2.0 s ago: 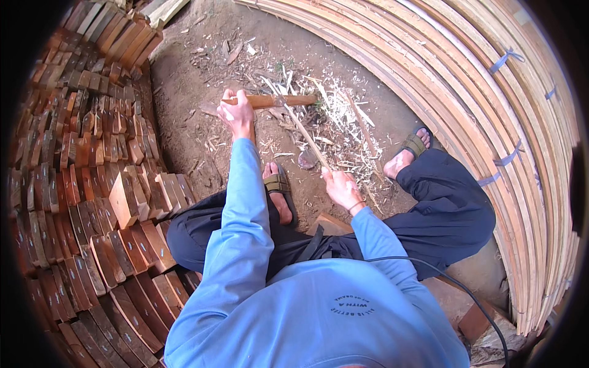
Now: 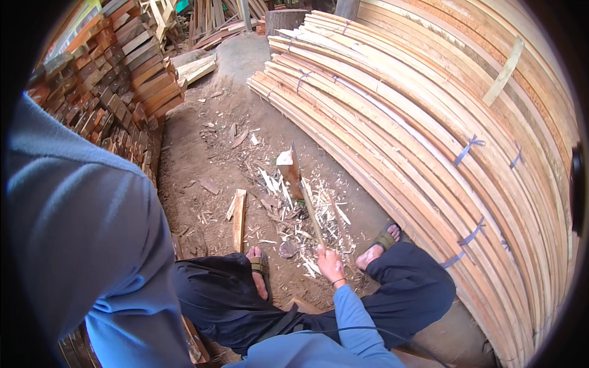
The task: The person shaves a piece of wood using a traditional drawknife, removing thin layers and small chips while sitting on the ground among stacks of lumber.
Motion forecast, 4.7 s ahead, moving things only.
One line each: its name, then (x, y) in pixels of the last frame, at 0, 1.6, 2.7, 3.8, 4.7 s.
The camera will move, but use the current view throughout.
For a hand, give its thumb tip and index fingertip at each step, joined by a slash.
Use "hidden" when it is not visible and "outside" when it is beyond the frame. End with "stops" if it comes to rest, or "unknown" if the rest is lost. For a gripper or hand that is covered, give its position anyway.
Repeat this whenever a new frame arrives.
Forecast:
tapered wooden stake: (291, 172) (271, 185) (267, 189) stops
long-handled knife: (311, 212) (301, 206) (290, 217) (294, 209) (289, 220)
left hand: outside (254, 163)/(254, 161) (246, 170)/(247, 177) (247, 170)/(244, 174) (243, 175)/(241, 175)
right hand: (318, 247)/(321, 259) (312, 250)/(315, 263) (304, 253)/(309, 263) (304, 248)/(309, 258) (304, 258)/(309, 270)

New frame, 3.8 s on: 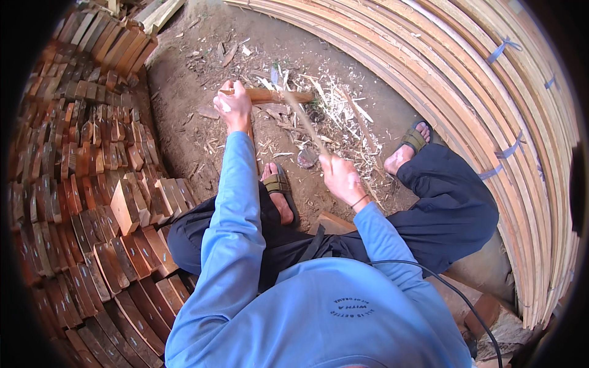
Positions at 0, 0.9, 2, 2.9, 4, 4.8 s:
long-handled knife: (301, 114) (298, 127) (305, 100) (294, 127) (290, 104) (293, 128)
left hand: (235, 84)/(234, 89) (231, 90)/(230, 91) (230, 87)/(230, 93) (219, 93)/(221, 96) stops
right hand: (321, 158)/(330, 169) (324, 169)/(331, 181) (328, 156)/(330, 171) (322, 167)/(330, 180) (313, 157)/(322, 176) (321, 167)/(330, 179)

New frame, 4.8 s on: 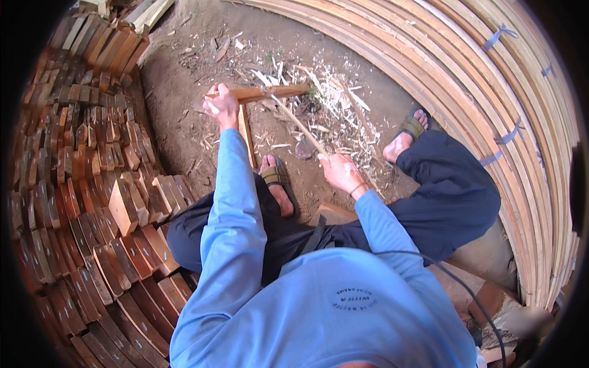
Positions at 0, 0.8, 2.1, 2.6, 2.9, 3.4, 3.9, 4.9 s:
long-handled knife: (293, 117) (292, 112) (295, 109) (314, 86) (295, 112) (304, 95) (322, 67) (299, 86)
left hand: (219, 86)/(220, 88) (224, 81)/(225, 85) (228, 73)/(228, 76) (229, 79)/(229, 82) (227, 74)/(227, 77) (232, 75)/(234, 82) (226, 79)/(228, 85) (225, 82)/(223, 84)
right hand: (322, 155)/(331, 168) (318, 155)/(327, 169) (322, 150)/(330, 162) (327, 137)/(333, 156) (319, 151)/(328, 166) (328, 148)/(336, 160) (333, 133)/(333, 157) (320, 149)/(325, 165)

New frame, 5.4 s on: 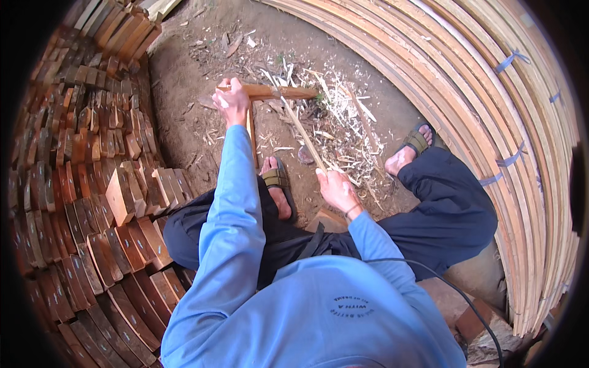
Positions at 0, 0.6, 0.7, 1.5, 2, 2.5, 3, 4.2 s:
tapered wooden stake: (269, 92) (271, 91) (264, 93) (268, 92) (269, 93) (269, 93) (268, 94) (302, 88)
long-handled knife: (296, 121) (295, 118) (291, 122) (294, 115) (295, 104) (297, 122) (302, 118) (334, 46)
left hand: (231, 80)/(233, 84) (234, 78)/(234, 83) (227, 82)/(224, 85) (234, 80)/(232, 82) (233, 80)/(230, 84) (233, 79)/(229, 81) (229, 85)/(230, 90) (293, 68)/(275, 63)
right hand: (319, 170)/(326, 185) (313, 171)/(319, 182) (314, 172)/(321, 185) (311, 168)/(319, 177) (312, 163)/(315, 177) (318, 169)/(325, 181) (314, 167)/(320, 184) (322, 115)/(329, 97)

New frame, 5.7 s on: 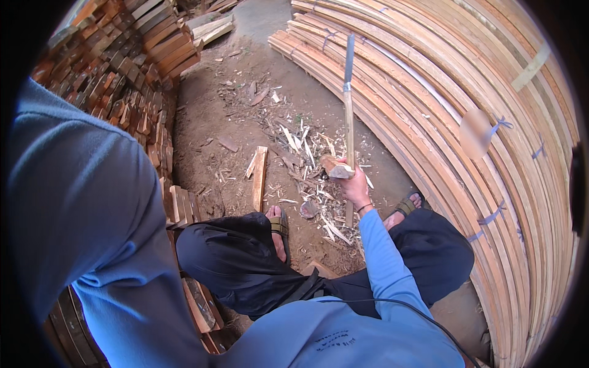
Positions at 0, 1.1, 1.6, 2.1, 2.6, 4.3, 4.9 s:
tapered wooden stake: (337, 168) (320, 161) (320, 162) (332, 142) (321, 144) (286, 147) (303, 145)
long-handled knife: (350, 124) (329, 111) (327, 112) (351, 100) (340, 104) (323, 175) (331, 162)
right hand: (329, 179)/(337, 164) (310, 171)/(321, 156) (307, 172)/(320, 157) (324, 145)/(334, 138) (319, 155)/(331, 151) (323, 211)/(324, 219) (334, 209)/(336, 214)

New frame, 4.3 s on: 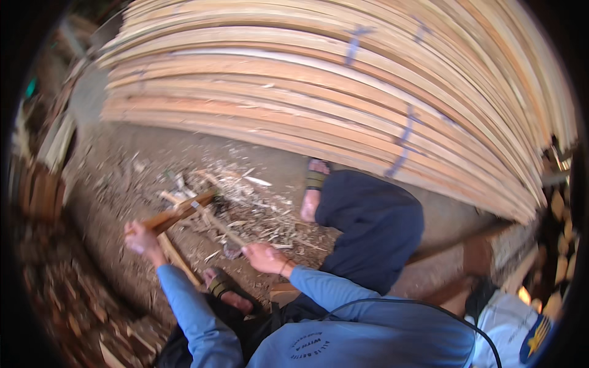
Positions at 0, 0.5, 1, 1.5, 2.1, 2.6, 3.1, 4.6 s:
long-handled knife: (214, 221) (209, 206) (212, 199) (208, 229) (205, 240) (191, 224) (208, 235) (207, 231)
left hand: (135, 223)/(131, 228) (145, 206)/(139, 205) (147, 220)/(147, 223) (137, 219)/(137, 222) (139, 226)/(141, 229) (137, 226)/(142, 232) (137, 223)/(141, 227) (133, 223)/(138, 228)
right hand: (239, 251)/(247, 255) (245, 244)/(253, 243) (251, 239)/(258, 240) (251, 256)/(261, 258) (246, 268)/(257, 267) (241, 263)/(251, 264) (253, 266)/(265, 270) (248, 263)/(259, 265)

